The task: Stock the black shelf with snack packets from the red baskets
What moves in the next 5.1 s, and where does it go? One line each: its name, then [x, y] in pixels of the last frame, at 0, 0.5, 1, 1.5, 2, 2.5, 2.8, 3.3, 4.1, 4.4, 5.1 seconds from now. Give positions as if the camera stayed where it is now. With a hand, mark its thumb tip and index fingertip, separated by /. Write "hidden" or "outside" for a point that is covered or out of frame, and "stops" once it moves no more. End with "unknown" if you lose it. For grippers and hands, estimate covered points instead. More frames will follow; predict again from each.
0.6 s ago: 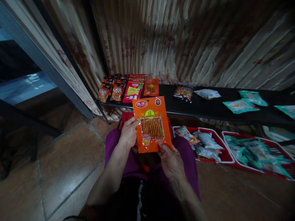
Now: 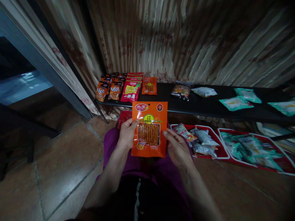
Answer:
orange spicy-strip snack packet: [149, 130] [152, 133] [152, 133] [150, 135] [150, 133] [154, 131] [151, 132] [145, 126] stops
left hand: [140, 120]/[141, 119] [144, 122]/[145, 121] [143, 119]/[143, 119] [140, 120]/[139, 122] [139, 121]/[139, 122] [145, 127]/[147, 127] [143, 124]/[146, 124] [139, 120]/[142, 118] [137, 120]/[139, 118] stops
right hand: [163, 133]/[163, 129] [163, 125]/[164, 125] [163, 127]/[164, 126] [164, 123]/[164, 123] [162, 125]/[163, 124] [168, 121]/[168, 121] [164, 125]/[167, 118] [148, 138]/[150, 125] [152, 134]/[153, 124] stops

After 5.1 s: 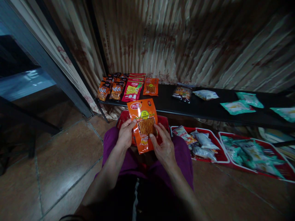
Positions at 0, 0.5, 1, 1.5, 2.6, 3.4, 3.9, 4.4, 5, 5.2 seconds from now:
orange spicy-strip snack packet: [145, 125] [147, 127] [140, 122] [144, 123] [150, 133] [151, 137] [153, 135] [151, 132] [146, 121] [149, 118]
left hand: [138, 120]/[139, 119] [138, 120]/[137, 118] [139, 120]/[140, 116] [136, 119]/[140, 120] [141, 123]/[144, 124] [143, 127]/[144, 128] [146, 133]/[147, 131] [143, 128]/[144, 127] [138, 121]/[140, 117] [140, 128]/[142, 118]
right hand: [152, 135]/[155, 124] [156, 132]/[158, 124] [145, 138]/[141, 127] [137, 141]/[136, 130] [162, 125]/[162, 124] [166, 123]/[165, 124] [168, 121]/[167, 122] [165, 123]/[164, 123] [157, 135]/[157, 131] [160, 132]/[160, 129]

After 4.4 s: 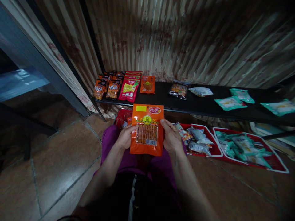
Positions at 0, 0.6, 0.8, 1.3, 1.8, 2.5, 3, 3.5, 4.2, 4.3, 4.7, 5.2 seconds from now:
orange spicy-strip snack packet: [147, 130] [142, 118] [145, 115] [148, 115] [150, 119] [146, 124] [145, 125] [144, 123] [143, 119] [145, 119] [151, 120] [148, 119]
left hand: [139, 126]/[141, 124] [134, 118]/[136, 115] [136, 126]/[138, 116] [140, 132]/[140, 116] [141, 132]/[143, 121] [138, 123]/[139, 122] [139, 123]/[140, 121] [138, 123]/[140, 121] [139, 123]/[142, 122] [138, 123]/[143, 122] [141, 124]/[140, 120] [140, 124]/[140, 124]
right hand: [161, 120]/[160, 120] [153, 132]/[153, 128] [155, 129]/[156, 126] [157, 129]/[159, 126] [161, 125]/[161, 123] [157, 126]/[156, 125] [156, 126]/[159, 118] [152, 130]/[148, 121] [137, 135]/[147, 120] [139, 134]/[146, 121] [155, 128]/[154, 125] [152, 130]/[152, 125]

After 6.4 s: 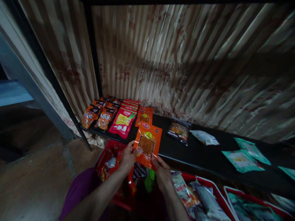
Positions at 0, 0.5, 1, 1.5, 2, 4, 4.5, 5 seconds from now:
orange spicy-strip snack packet: [147, 145] [148, 117] [146, 117] [145, 118] [146, 117] [142, 120] stops
orange spicy-strip snack packet: hidden hidden hidden hidden hidden [124, 163] [125, 169] [127, 173]
left hand: [140, 149]/[137, 141] [141, 125]/[143, 120] [140, 125]/[141, 118] [141, 126]/[140, 121] [141, 128]/[140, 121] [119, 166]/[119, 166] [121, 174]/[121, 176] [123, 170]/[123, 168]
right hand: [151, 157]/[150, 154] [152, 124]/[151, 124] [150, 124]/[149, 124] [150, 125]/[153, 120] unknown

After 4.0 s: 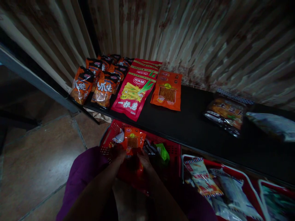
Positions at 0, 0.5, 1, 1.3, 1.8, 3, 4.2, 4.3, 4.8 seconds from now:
orange spicy-strip snack packet: [133, 142] [134, 148] [136, 161] [146, 196] hidden hidden hidden hidden hidden
left hand: [127, 144]/[127, 144] [130, 152]/[130, 154] [131, 158]/[132, 154] [130, 182]/[131, 172] unknown

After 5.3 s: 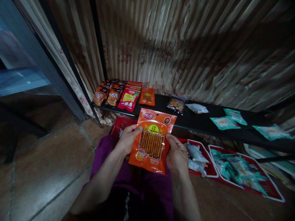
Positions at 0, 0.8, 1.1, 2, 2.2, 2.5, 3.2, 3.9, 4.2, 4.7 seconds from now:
orange spicy-strip snack packet: [152, 141] [153, 143] [149, 146] [146, 143] [147, 143] [142, 132] [141, 125] [144, 125] [147, 124] [149, 126]
left hand: [145, 128]/[146, 128] [146, 121]/[146, 121] [143, 121]/[143, 124] [141, 130]/[141, 130] [141, 130]/[141, 131] [134, 119]/[134, 119] [131, 116]/[133, 115] [137, 123]/[136, 116] [139, 123]/[138, 116] [142, 123]/[140, 117]
right hand: [166, 135]/[166, 135] [164, 135]/[164, 135] [162, 138]/[162, 139] [163, 129]/[162, 130] [161, 128]/[162, 129] [162, 130]/[156, 132] [152, 140]/[154, 141] [154, 141]/[157, 143] [156, 141]/[158, 141] [155, 140]/[158, 136]

